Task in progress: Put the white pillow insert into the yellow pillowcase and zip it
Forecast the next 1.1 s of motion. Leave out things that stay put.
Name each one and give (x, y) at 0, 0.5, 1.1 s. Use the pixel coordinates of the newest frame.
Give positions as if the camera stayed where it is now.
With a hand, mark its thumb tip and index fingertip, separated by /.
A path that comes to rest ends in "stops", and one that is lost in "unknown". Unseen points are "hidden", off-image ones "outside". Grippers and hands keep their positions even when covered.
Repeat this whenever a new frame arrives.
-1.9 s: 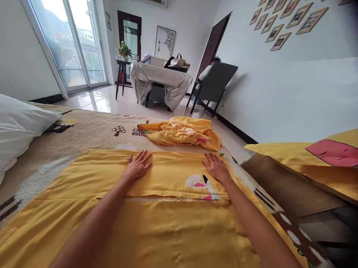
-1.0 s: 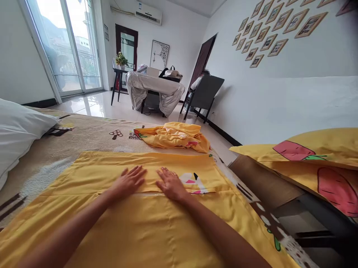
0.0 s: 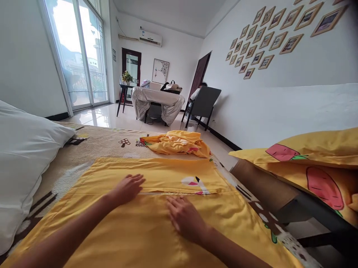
yellow pillowcase: (157, 208) (158, 208) (166, 207)
left hand: (142, 187)/(147, 182) (168, 193)/(170, 181) (164, 175)/(162, 169)
right hand: (168, 213)/(163, 204) (163, 213)/(160, 207) (167, 230)/(161, 226)

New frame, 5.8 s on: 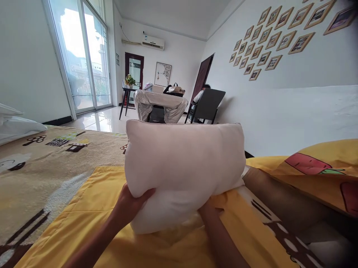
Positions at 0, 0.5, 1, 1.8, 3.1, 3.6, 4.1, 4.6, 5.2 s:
yellow pillowcase: (159, 242) (159, 242) (159, 242) (159, 242) (134, 250) (130, 262) (128, 264) stops
white pillow insert: (183, 171) (179, 177) (182, 192) (199, 177) (188, 169) (186, 176) (211, 200) (216, 202) (210, 204)
left hand: (154, 186)/(150, 183) (154, 195)/(153, 184) (159, 222)/(165, 225) (141, 195)/(141, 193) (130, 186)/(134, 175) (146, 190)/(150, 182) (145, 200)/(146, 186) (158, 196)/(156, 203) (155, 192)/(161, 190)

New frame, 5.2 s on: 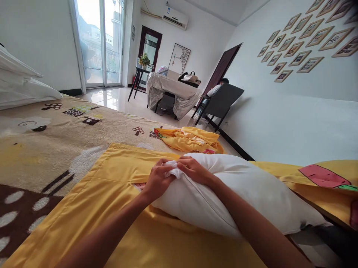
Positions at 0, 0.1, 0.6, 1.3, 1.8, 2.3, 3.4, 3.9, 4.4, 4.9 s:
left hand: (175, 175)/(180, 174) (172, 174)/(177, 175) (173, 176)/(178, 179) (168, 165)/(169, 164) (168, 170)/(168, 172) (147, 191)/(146, 197) (148, 202)/(151, 203) (147, 199)/(148, 199) (155, 192)/(153, 194) (157, 193)/(155, 193)
right hand: (178, 162)/(176, 172) (177, 167)/(171, 166) (190, 200)/(174, 161) (186, 190)/(183, 183) stops

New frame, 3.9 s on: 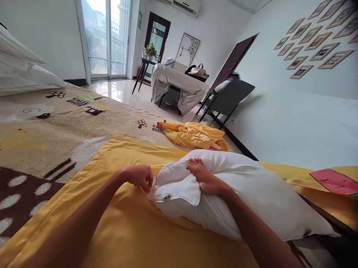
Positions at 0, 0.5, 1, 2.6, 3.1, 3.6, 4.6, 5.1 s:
yellow pillowcase: (151, 223) (150, 224) (150, 224) (150, 223) (153, 224) (158, 216) (144, 225) (138, 231)
white pillow insert: (238, 194) (236, 193) (236, 193) (242, 194) hidden hidden (219, 191) (220, 194)
left hand: (146, 192)/(147, 191) (155, 185)/(153, 187) (157, 186)/(155, 186) (148, 174)/(152, 175) (185, 254)/(191, 219) (158, 188)/(163, 191) (155, 159)/(159, 161) (156, 155)/(161, 152)
right hand: (186, 186)/(183, 178) (188, 186)/(184, 178) (188, 186)/(183, 178) (223, 173)/(228, 173) unknown

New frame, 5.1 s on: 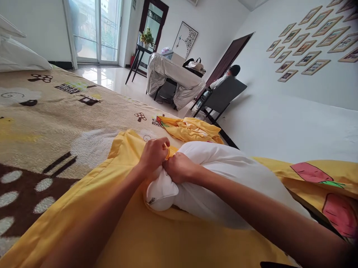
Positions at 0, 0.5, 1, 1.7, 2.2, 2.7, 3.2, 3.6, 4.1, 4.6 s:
yellow pillowcase: (157, 222) (163, 226) (168, 236) (167, 243) (159, 243) (167, 248) (181, 259) outside (196, 252) (183, 263)
white pillow insert: (227, 185) (227, 186) (238, 195) (246, 202) (252, 198) (248, 194) (252, 198) (259, 201) (265, 201) (271, 213)
left hand: (163, 149)/(168, 147) (167, 151)/(168, 154) (167, 155)/(173, 151) (178, 147)/(176, 148) (155, 152)/(153, 151) (160, 161)/(164, 153) (161, 198)/(165, 197) (194, 211)/(176, 214) (200, 180)/(194, 184) (178, 202)/(172, 210)
right hand: (170, 173)/(168, 170) (173, 175)/(165, 162) (175, 184)/(169, 167) (176, 182)/(174, 173) (177, 169)/(174, 167) (177, 163)/(171, 160) (178, 164)/(171, 160) (182, 161)/(176, 157) (176, 166)/(168, 152) (203, 226)/(189, 197)

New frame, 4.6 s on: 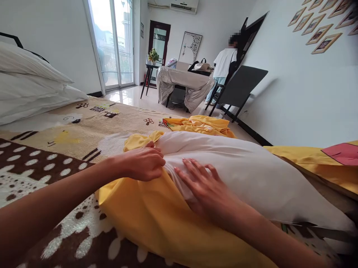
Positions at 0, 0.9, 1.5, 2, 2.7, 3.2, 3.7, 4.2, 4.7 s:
yellow pillowcase: (157, 205) (161, 216) (148, 208) (142, 215) (146, 210) (142, 206) (162, 173) (171, 175) (172, 179)
white pillow insert: (243, 179) (250, 184) (245, 189) (260, 198) (244, 194) (250, 191) (246, 170) (243, 167) (236, 162)
left hand: (158, 168)/(152, 173) (179, 187)/(175, 189) (155, 145)/(159, 136) (174, 114)/(176, 114) (181, 134)/(184, 133) (196, 127)/(190, 132) (204, 120)/(204, 124) (173, 155)/(174, 156) (175, 173)/(171, 172)
right hand: (184, 193)/(173, 171) (193, 141)/(188, 134) (179, 146)/(178, 133) (178, 165)/(174, 148) (191, 145)/(186, 138) (201, 147)/(209, 145) (211, 118)/(216, 120) (190, 164)/(190, 146) (195, 158)/(184, 151)

